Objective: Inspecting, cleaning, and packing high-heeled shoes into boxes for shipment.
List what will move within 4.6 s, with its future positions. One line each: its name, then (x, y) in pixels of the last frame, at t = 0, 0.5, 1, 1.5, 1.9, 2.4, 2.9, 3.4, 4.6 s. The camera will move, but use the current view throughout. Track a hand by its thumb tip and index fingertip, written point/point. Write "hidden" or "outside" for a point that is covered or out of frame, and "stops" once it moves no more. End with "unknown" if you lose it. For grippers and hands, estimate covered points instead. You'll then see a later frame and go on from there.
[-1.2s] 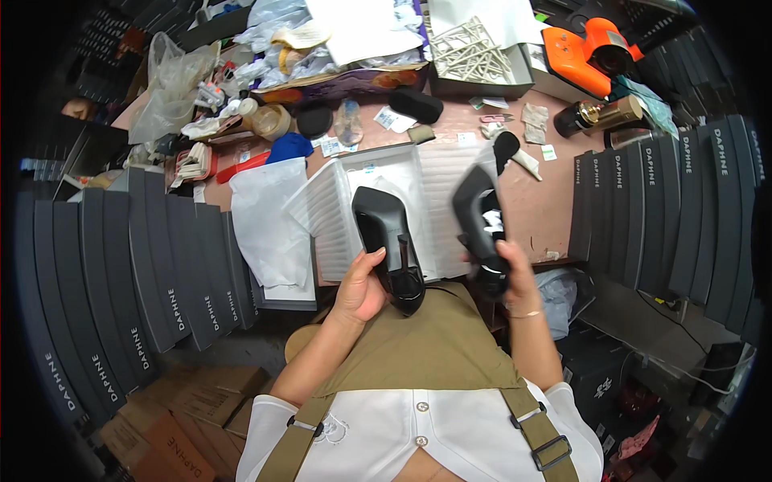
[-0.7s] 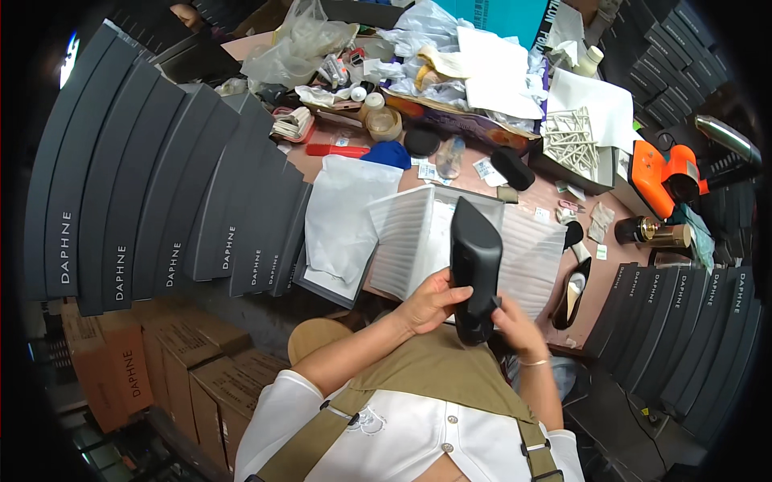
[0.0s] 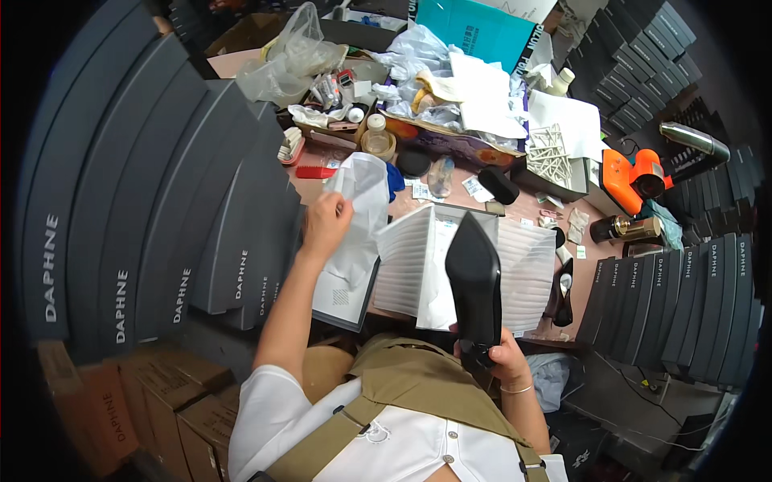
black high-heeled shoe: (474, 287) (379, 363) (408, 371) hidden hidden hidden hidden hidden hidden
black high-heeled shoe: (563, 293) (563, 293) (563, 293) (563, 293) (563, 293) (563, 293) (563, 293) (566, 284) (513, 311)
white fabric shoe bag: (357, 217) (339, 312) (354, 349) (414, 312) (446, 291) (502, 297) (536, 303) (473, 305) (473, 305)
white fabric shoe bag: (440, 280) (440, 280) (440, 280) (440, 280) (440, 280) (440, 280) (463, 247) (477, 240) (599, 248)
left hand: (350, 204)/(343, 207) (334, 353)/(321, 341) (382, 364)/(381, 352) (423, 382)/(443, 373) (414, 362)/(418, 328) (447, 349)/(460, 307) (457, 210)/(457, 201) (456, 239)/(451, 233) (570, 260)/(586, 213)
right hand: (494, 349)/(461, 326) (401, 360)/(389, 360) (444, 361)/(419, 377) (428, 335)/(419, 309) (422, 321)/(433, 291) (502, 309)/(484, 295) (521, 316)/(510, 300) (541, 308)/(569, 287) (531, 342)/(524, 330)

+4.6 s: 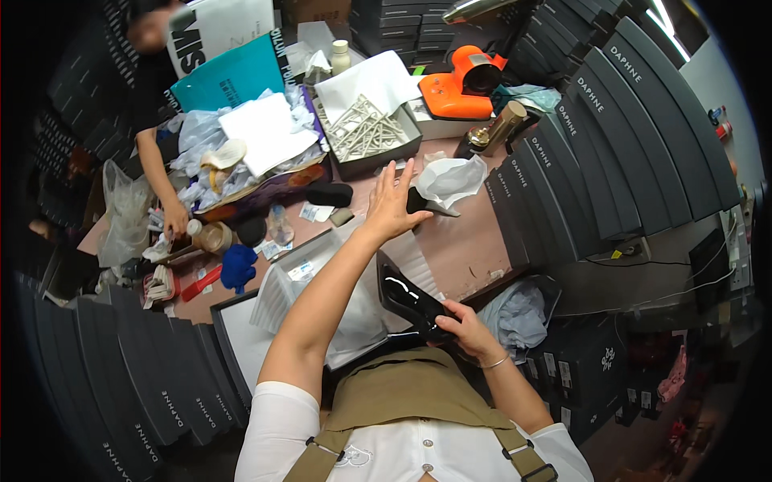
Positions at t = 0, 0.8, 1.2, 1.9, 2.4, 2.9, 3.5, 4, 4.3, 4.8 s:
black high-heeled shoe: (410, 298) (478, 246) (419, 261) hidden hidden hidden hidden hidden hidden hidden
white fabric shoe bag: (451, 182) (448, 199) (357, 208) (361, 268) (340, 287) (398, 300) (455, 233) (457, 234) stops
ribbed translucent wrapping sheet: (408, 259) (408, 259) (408, 259) (408, 259) (408, 259) (408, 259) (366, 284) (354, 282) (364, 280) (365, 274)
left hand: (430, 216)/(412, 162) (419, 220)/(435, 197) (352, 224)/(348, 207) (372, 343)/(382, 327) (319, 338)/(310, 307) (348, 289)/(345, 244) (306, 371)/(314, 372) (343, 351)/(341, 343) (346, 315)/(332, 290) (345, 293)/(327, 237)
right hand: (436, 320)/(428, 311) (496, 259)/(491, 253) (469, 269)/(430, 270) (406, 291)/(384, 277) (333, 336)/(327, 312) (408, 287)/(393, 272) (418, 261)/(416, 227) (336, 330)/(326, 318) (450, 284)/(450, 269) (488, 301)/(477, 272)

